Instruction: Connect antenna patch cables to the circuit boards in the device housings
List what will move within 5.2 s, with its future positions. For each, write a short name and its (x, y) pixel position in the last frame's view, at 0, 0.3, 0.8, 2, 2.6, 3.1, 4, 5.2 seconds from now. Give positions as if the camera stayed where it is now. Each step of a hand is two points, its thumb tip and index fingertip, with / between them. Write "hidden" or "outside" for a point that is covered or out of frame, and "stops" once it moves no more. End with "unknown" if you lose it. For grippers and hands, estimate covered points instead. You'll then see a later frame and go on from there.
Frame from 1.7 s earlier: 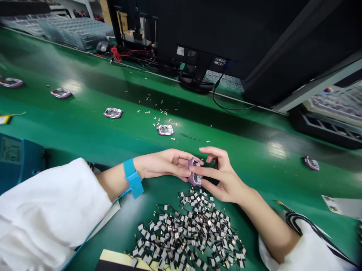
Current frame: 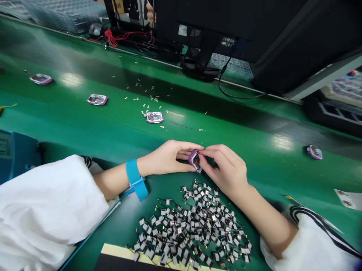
purple device housing with circuit board: (196, 160) (195, 162) (195, 158) (198, 159) (194, 163) (191, 162) (191, 160) (201, 147)
left hand: (196, 172)/(205, 150) (196, 172)/(205, 149) (194, 170)/(205, 145) (199, 173)/(206, 143) (196, 174)/(204, 148) (195, 173)/(200, 146) (195, 171)/(203, 149) (196, 143)/(202, 148)
right hand: (202, 158)/(201, 157) (200, 157)/(200, 157) (202, 154)/(199, 153) (204, 154)/(205, 154) (197, 157)/(199, 159) (198, 162)/(194, 158) (195, 156)/(194, 156) (211, 146)/(201, 141)

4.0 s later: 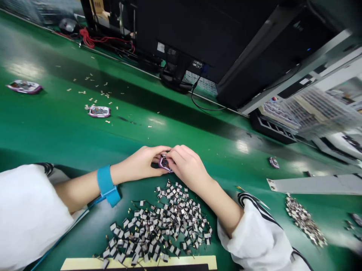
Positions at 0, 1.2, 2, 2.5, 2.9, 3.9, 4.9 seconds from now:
purple device housing with circuit board: (165, 163) (173, 150) (174, 155) (174, 154) (173, 151) (173, 152) (153, 134)
left hand: (168, 172)/(176, 153) (168, 147)/(174, 151) (171, 154)/(174, 155) (170, 153)/(174, 154) (167, 148)/(175, 146) (169, 149)/(176, 149) (152, 140)/(158, 124)
right hand: (169, 159)/(169, 159) (181, 150)/(174, 145) (184, 153)/(178, 148) (184, 154)/(177, 148) (184, 149)/(174, 146) (181, 150)/(173, 146) (178, 150)/(175, 141)

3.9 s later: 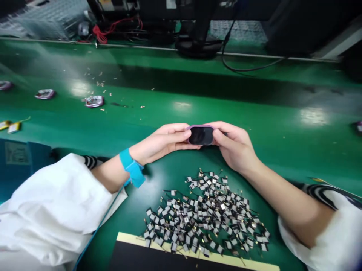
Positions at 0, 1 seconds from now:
purple device housing with circuit board: (201, 135) (174, 118)
left hand: (194, 133)/(205, 132) (174, 125)/(178, 104)

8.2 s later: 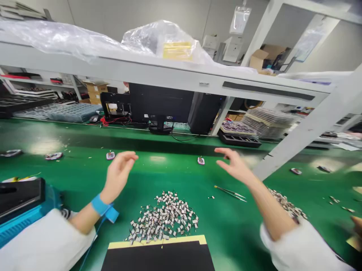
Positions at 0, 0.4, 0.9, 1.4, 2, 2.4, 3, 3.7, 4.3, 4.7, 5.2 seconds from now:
purple device housing with circuit board: (201, 160) (195, 163) (160, 179) (160, 178) (157, 182) (155, 177) stops
right hand: (219, 162)/(219, 154) (192, 165)/(195, 156) (158, 184)/(161, 172) (162, 178)/(160, 173) (157, 176)/(156, 177) (158, 178)/(158, 178) (163, 170)/(158, 169) (159, 177)/(158, 176) stops

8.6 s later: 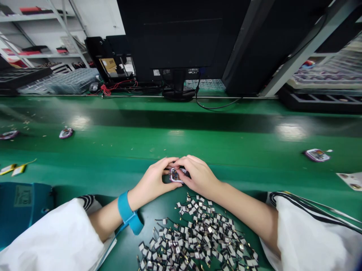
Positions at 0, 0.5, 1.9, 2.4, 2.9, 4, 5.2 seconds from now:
purple device housing with circuit board: (176, 175) (177, 174) (177, 174) (176, 175) (173, 171) (178, 174) (149, 147)
purple device housing with circuit board: (317, 155) (317, 155) (317, 155) (317, 155) (317, 155) (317, 155) (273, 151)
left hand: (181, 183)/(181, 161) (181, 182)/(180, 161) (181, 181)/(181, 162) (181, 181)/(179, 159) (177, 180)/(179, 160) (180, 180)/(179, 157) (178, 191)/(189, 193)
right hand: (179, 170)/(174, 168) (179, 170)/(170, 165) (179, 169)/(169, 162) (177, 172)/(167, 169) (177, 175)/(167, 173) (188, 170)/(169, 168) (267, 149)/(262, 144)

